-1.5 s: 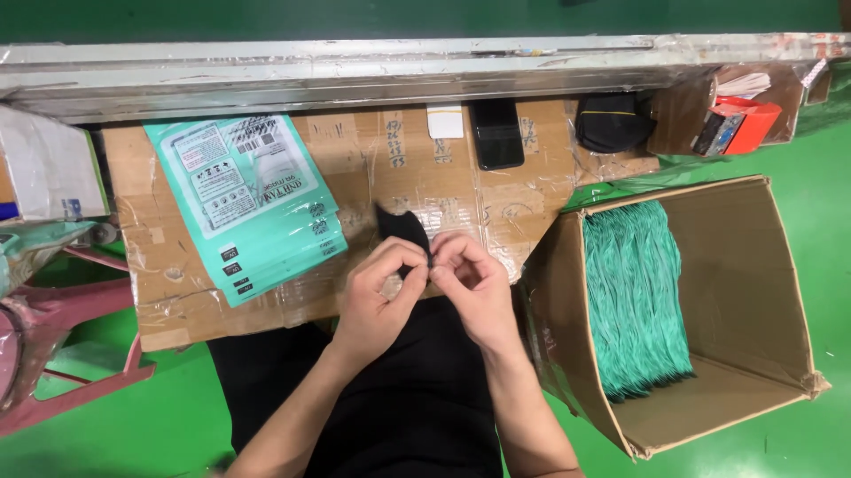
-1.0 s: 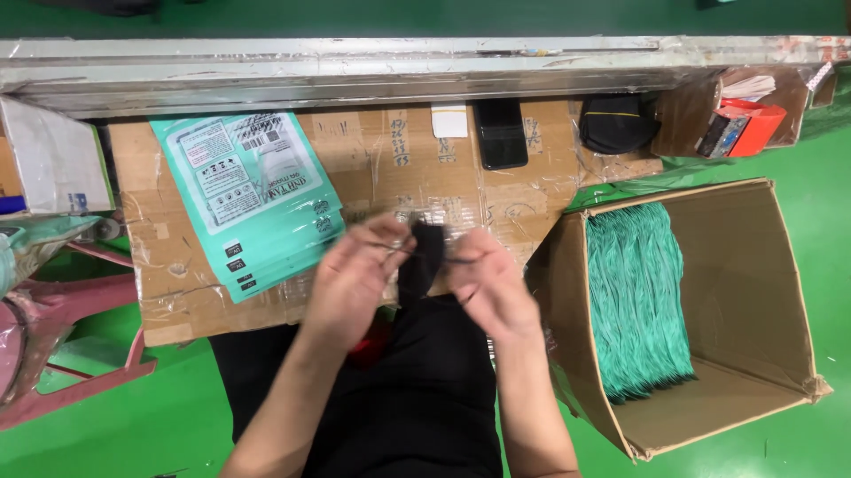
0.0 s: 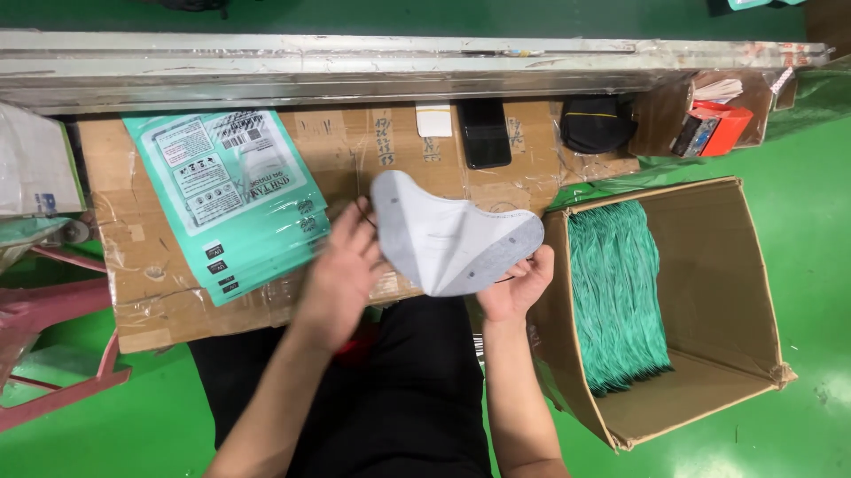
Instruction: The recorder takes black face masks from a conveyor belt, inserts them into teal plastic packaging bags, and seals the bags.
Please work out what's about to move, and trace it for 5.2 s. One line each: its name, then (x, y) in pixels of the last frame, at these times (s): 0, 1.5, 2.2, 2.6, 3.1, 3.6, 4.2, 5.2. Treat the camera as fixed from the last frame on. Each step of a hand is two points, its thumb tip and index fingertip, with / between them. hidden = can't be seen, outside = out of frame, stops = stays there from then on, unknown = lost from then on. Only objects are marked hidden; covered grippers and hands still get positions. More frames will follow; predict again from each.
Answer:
black face mask with white lining: (452, 242) (386, 255) (397, 255) (390, 263) (401, 236) (469, 190) (450, 231) hidden
stack of black face masks: hidden hidden hidden outside outside outside (429, 190) (434, 210)
left hand: (348, 228)/(372, 204) (377, 235)/(377, 226) (374, 235)/(373, 218) (359, 223)/(361, 208) (373, 238)/(359, 224) outside (395, 212)/(393, 205) (419, 230)/(396, 170)
right hand: (536, 245)/(534, 240) (399, 256)/(407, 241) (404, 252)/(402, 235) (393, 267)/(393, 239) (428, 246)/(432, 199) (481, 223)/(484, 199) (457, 214)/(466, 200) (432, 236)/(454, 185)

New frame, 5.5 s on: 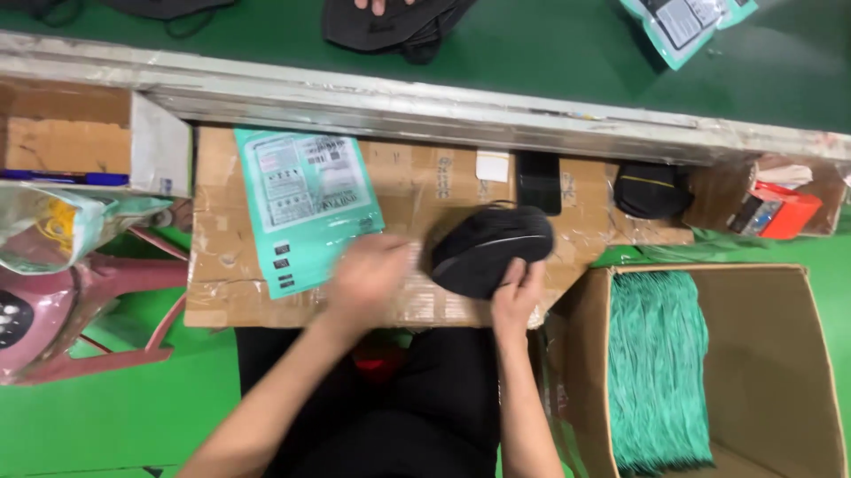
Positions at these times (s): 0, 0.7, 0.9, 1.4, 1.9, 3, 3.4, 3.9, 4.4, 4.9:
stack of black face masks: (489, 250) (387, 255) (401, 269) (413, 249) (465, 195) (438, 320) (433, 318) (434, 286) (844, 95) (844, 95)
teal plastic packaging bag: (311, 202) (320, 193) (356, 190) (375, 202) (445, 198) (458, 302) (444, 295) (437, 277) (832, 103) (832, 103)
stack of black face masks: hidden hidden hidden hidden hidden hidden hidden outside outside (449, 24)
left hand: (401, 264)/(403, 242) (336, 245)/(340, 222) (365, 240)/(368, 225) (395, 261)/(384, 236) (464, 296)/(470, 294) (411, 273)/(413, 260) (433, 286)/(432, 276) (426, 249)/(411, 216) (322, 24)/outside (456, 47)/(460, 37)
right hand: (515, 258)/(518, 238) (405, 235)/(402, 221) (412, 249)/(426, 241) (436, 245)/(460, 223) (478, 259)/(473, 253) (520, 267)/(518, 265) (479, 280)/(475, 270) (459, 280)/(462, 253) (553, 228)/(552, 204) (538, 236)/(550, 214)

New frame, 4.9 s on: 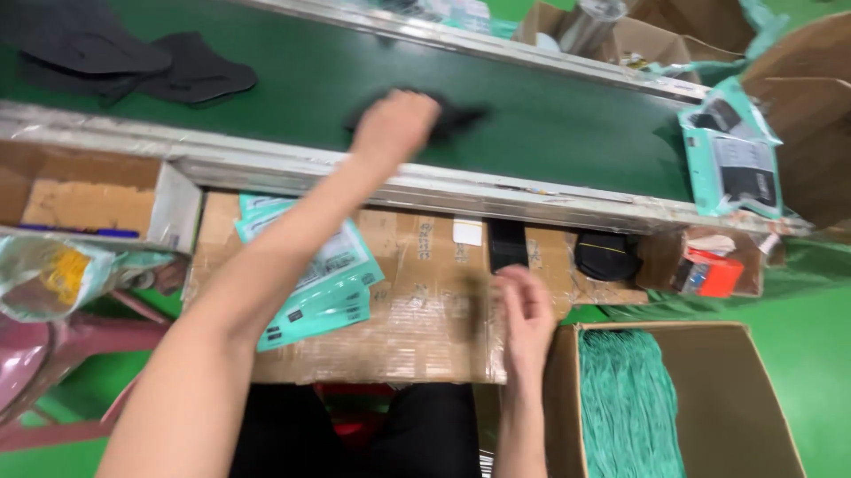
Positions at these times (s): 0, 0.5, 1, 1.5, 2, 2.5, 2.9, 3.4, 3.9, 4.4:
stack of black face masks: (423, 119) (476, 316) (452, 314) (455, 322) (458, 320) (552, 346) (552, 366) (555, 377) (377, 369) (394, 348)
teal plastic packaging bag: (319, 260) (319, 260) (319, 260) (319, 260) (319, 260) (327, 275) (323, 281) (325, 286) (354, 272) (366, 271)
left hand: (429, 135)/(433, 127) (456, 365)/(434, 270) (446, 334)/(437, 305) (449, 340)/(442, 314) (449, 345)/(422, 282) (342, 323)/(344, 310) (334, 320)/(340, 307) (338, 316)/(336, 315) (354, 319)/(353, 307) (363, 312)/(365, 300)
right hand: (508, 290)/(518, 270) (472, 338)/(502, 298) (459, 332)/(488, 285) (469, 335)/(489, 292) (473, 332)/(482, 303) (521, 334)/(521, 327) (520, 343)/(515, 344) (533, 345)/(507, 334) (401, 343)/(409, 322) (400, 329)/(413, 318)

